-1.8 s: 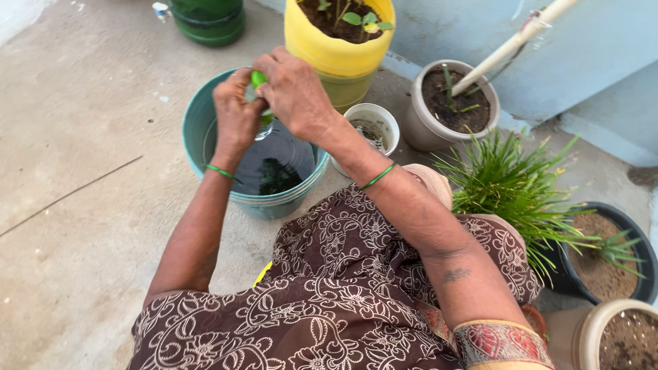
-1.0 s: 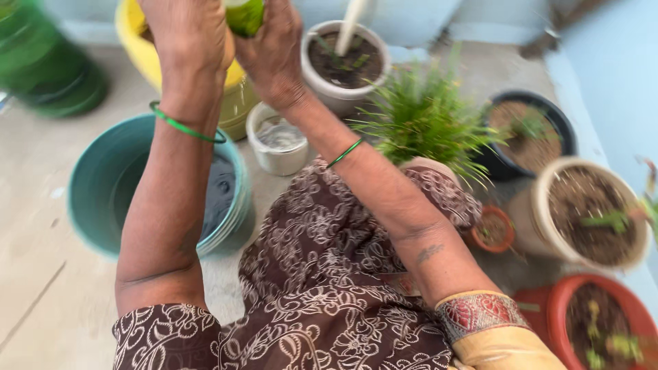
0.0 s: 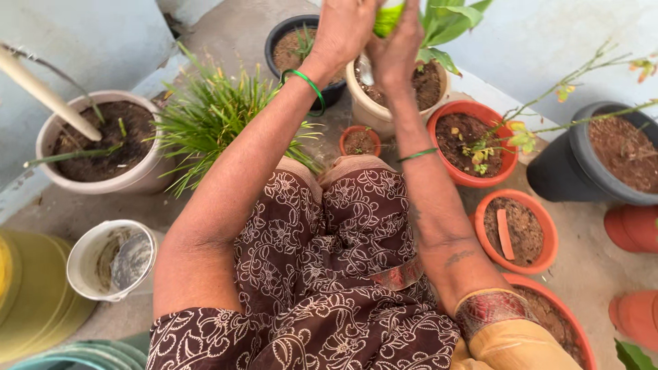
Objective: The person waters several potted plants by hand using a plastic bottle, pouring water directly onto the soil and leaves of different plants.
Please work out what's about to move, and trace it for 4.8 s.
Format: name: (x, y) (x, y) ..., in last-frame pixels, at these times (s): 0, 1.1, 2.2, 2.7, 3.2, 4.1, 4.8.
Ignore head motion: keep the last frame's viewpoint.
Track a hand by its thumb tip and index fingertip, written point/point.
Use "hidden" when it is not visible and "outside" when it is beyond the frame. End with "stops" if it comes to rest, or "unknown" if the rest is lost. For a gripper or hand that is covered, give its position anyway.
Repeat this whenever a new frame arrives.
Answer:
clear plastic bottle with green cap and label: (385, 23) (443, 53) (490, 41) (473, 20) (475, 27) (463, 28) (466, 24)
left hand: (379, 9)/(371, 6) (353, 64)/(369, 25) (432, 32)/(451, 27) (394, 27)/(410, 25) (399, 34)/(404, 36) (416, 35)/(412, 29) (395, 35)/(407, 15)
right hand: (359, 23)/outside (433, 81)/(460, 39) (470, 66)/(501, 37) (464, 47)/(488, 12) (466, 50)/(486, 20) (460, 49)/(476, 17) (460, 47)/(478, 13)

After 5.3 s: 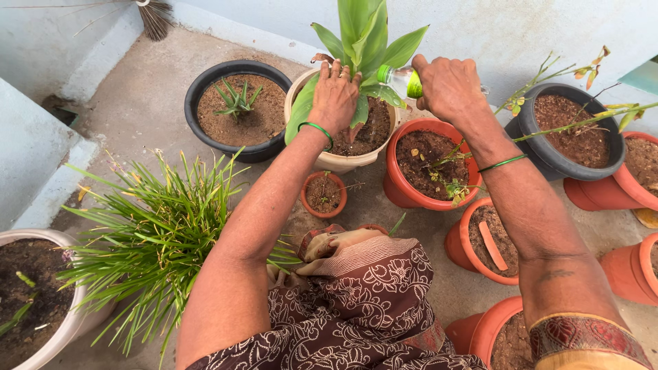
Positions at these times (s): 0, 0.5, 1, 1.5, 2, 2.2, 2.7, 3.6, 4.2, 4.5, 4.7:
clear plastic bottle with green cap and label: (414, 84) (417, 81) (417, 81) (434, 83) (441, 83) (436, 79) (418, 64) (426, 60) (425, 56) (423, 55) (418, 52)
left hand: (351, 116)/(358, 69) (347, 104)/(354, 70) (345, 94)/(352, 69) (344, 90)/(348, 72) (338, 94)/(344, 74) (338, 94)/(344, 74) (341, 95)/(346, 73) (340, 93)/(344, 73) (338, 88)/(339, 75) stops
right hand: (418, 105)/(422, 67) (421, 104)/(427, 67) (421, 102)/(426, 69) (437, 104)/(443, 69) (441, 105)/(449, 71) (436, 102)/(446, 68) (422, 87)/(433, 51) (424, 82)/(427, 42) (426, 79)/(429, 41) (424, 79)/(427, 43) (420, 75)/(425, 42)

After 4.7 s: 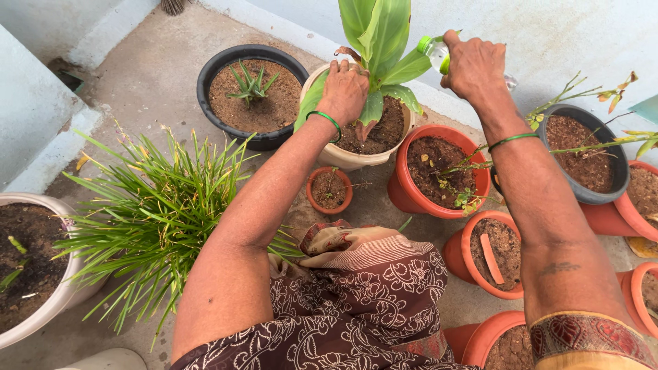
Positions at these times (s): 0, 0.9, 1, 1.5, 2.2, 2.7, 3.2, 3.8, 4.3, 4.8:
clear plastic bottle with green cap and label: (443, 60) (430, 49) (430, 49) (429, 49) (427, 49) (431, 48) (435, 45) (428, 49) stops
right hand: (442, 84)/(451, 50) (439, 65)/(440, 38) (439, 65)/(440, 37) (441, 66)/(437, 38) (441, 68)/(434, 39) (448, 58)/(438, 37) (452, 53)/(443, 36) (442, 63)/(434, 38) (446, 54)/(436, 39) (446, 61)/(434, 42)

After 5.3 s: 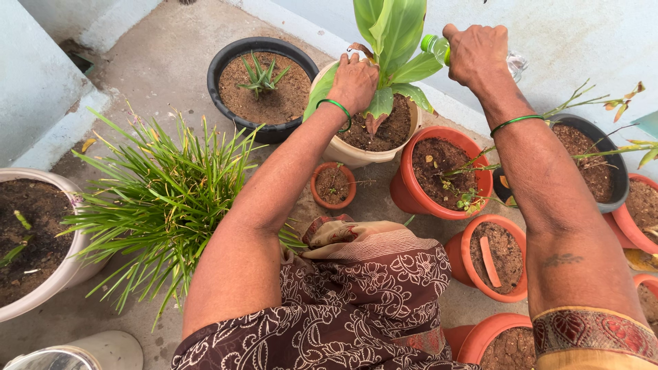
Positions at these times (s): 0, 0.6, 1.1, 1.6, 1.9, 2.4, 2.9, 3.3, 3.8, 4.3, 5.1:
clear plastic bottle with green cap and label: (444, 52) (439, 54) (434, 54) (435, 57) (442, 88) (425, 69) (416, 81) (418, 61) (417, 62) (490, 55) (443, 87)
left hand: (369, 80)/(367, 74) (370, 80)/(368, 73) (369, 80)/(369, 73) (388, 66)/(392, 54) (417, 38)/(427, 27) outside/(441, 8) outside/(466, 5) outside/(446, 1) outside/(435, 7) (407, 98)/(434, 85) (342, 69)/(357, 50)
right hand: (463, 59)/(453, 42) (459, 59)/(447, 44) (450, 55)/(445, 44) (430, 86)/(449, 45) (418, 105)/(433, 67) (391, 79)/(434, 40) (391, 91)/(419, 29) (386, 72)/(437, 15) (390, 73)/(438, 14) (465, 74)/(503, 20) (440, 110)/(449, 68)

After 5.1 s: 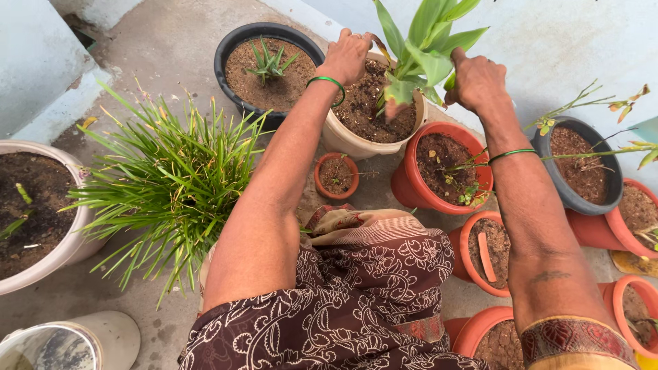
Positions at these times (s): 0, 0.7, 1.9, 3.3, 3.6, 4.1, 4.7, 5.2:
clear plastic bottle with green cap and label: (451, 80) (409, 74) (427, 67) (420, 73) (419, 73) (411, 77) stops
dry brown leaf: (379, 44) (379, 44) (374, 33) hidden (373, 77) (329, 121) (347, 130) (359, 137)
left hand: (351, 57)/(367, 39) (352, 50)/(360, 42) (383, 67)/(393, 50) (364, 93)/(372, 97) (370, 83)/(364, 80) (359, 120)/(351, 122) (381, 102)/(390, 106) (366, 106)/(376, 110)
right hand: (447, 103)/(458, 62) (399, 93)/(404, 56) (412, 89)/(437, 52) (406, 95)/(430, 56) (408, 98)/(430, 56) (400, 99)/(419, 59) stops

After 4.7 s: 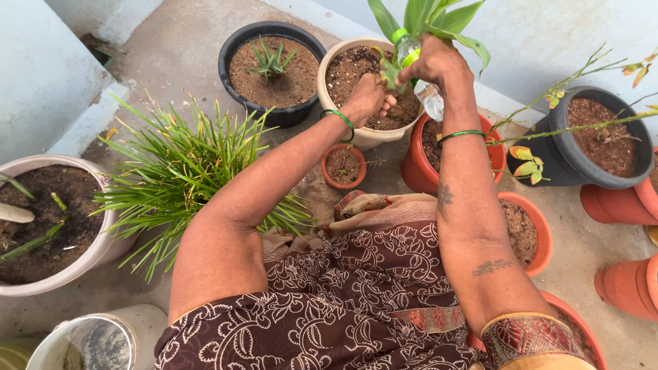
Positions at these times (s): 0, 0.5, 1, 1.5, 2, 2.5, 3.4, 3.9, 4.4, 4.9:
clear plastic bottle with green cap and label: (412, 59) (413, 59) (415, 61) (407, 55) (406, 55) (352, 23) (316, 37) (316, 39) (311, 33) (308, 31)
dry brown leaf: (353, 119) (368, 125) (297, 130) (299, 146) stops
left hand: (385, 88)/(395, 91) (369, 93)/(381, 96) (326, 102)/(322, 98) (294, 112)/(300, 108) (352, 69)/(357, 68) (315, 17)/(313, 18) (272, 40)/(270, 44) (273, 65)/(271, 69) (265, 101)/(264, 101) (273, 109)/(273, 109)
right hand: (402, 84)/(421, 43) (401, 85)/(423, 41) (404, 88)/(419, 44) (396, 79)/(413, 44) (397, 80)/(415, 49) (349, 52)/(360, 18) (321, 58)/(313, 30) (318, 59)/(314, 34) (313, 55)/(311, 30) (312, 54)/(309, 26)

